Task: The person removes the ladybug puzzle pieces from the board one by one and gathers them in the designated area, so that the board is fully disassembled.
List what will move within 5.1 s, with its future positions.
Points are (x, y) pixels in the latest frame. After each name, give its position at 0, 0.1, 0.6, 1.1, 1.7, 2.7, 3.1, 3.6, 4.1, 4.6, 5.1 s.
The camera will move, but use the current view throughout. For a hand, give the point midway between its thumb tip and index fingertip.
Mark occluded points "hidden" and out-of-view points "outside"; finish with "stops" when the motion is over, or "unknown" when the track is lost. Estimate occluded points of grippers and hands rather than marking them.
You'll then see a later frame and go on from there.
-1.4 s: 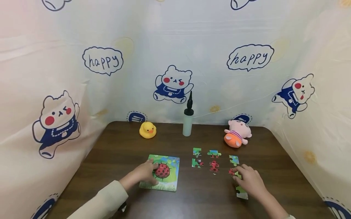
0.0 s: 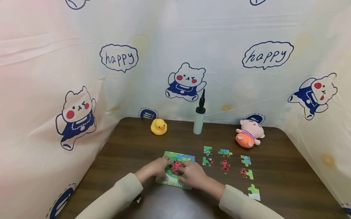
green and white grass puzzle edge piece: (174, 181) (174, 181) (172, 179) (171, 178) (198, 165) (226, 181) stops
green and white grass puzzle corner piece: (161, 179) (161, 179) (161, 179) (161, 179) (161, 179) (161, 179) (161, 179) (161, 179) (161, 174) (161, 173) (190, 168)
right hand: (174, 177) (174, 179) (172, 179) (172, 177) (196, 164) (223, 179) (222, 179) (192, 172) (161, 175) (161, 169) (188, 164)

